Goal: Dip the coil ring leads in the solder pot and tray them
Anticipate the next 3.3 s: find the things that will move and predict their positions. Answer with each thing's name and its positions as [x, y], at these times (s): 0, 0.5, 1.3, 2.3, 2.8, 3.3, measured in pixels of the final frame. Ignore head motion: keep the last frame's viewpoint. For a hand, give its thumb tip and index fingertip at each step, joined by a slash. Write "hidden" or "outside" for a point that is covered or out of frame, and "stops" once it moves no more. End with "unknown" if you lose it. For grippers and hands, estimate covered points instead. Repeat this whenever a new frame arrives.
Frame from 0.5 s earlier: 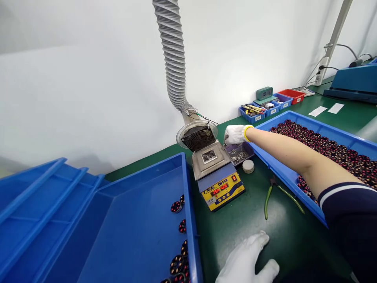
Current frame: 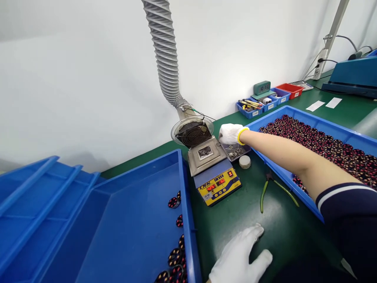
thin metal scraper tool: [219, 141] [222, 156] [216, 149] [219, 147] [208, 146] [204, 138]
right hand: [224, 141]/[226, 141] [237, 151]/[233, 149] [227, 145]/[226, 144] [228, 142]/[225, 139] [220, 143]/[220, 140] [219, 140]/[218, 137]

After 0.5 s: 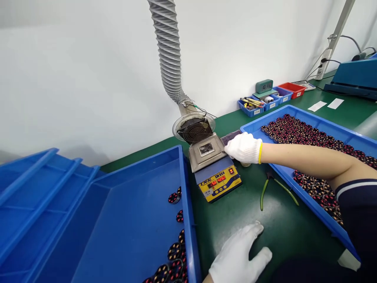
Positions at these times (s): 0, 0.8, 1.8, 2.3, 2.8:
thin metal scraper tool: [223, 153] [217, 146] [220, 144] [209, 143] [206, 134]
right hand: [238, 149]/[234, 146] [228, 142]/[227, 141] [229, 139]/[227, 136] [221, 139]/[222, 137] [220, 137]/[220, 134]

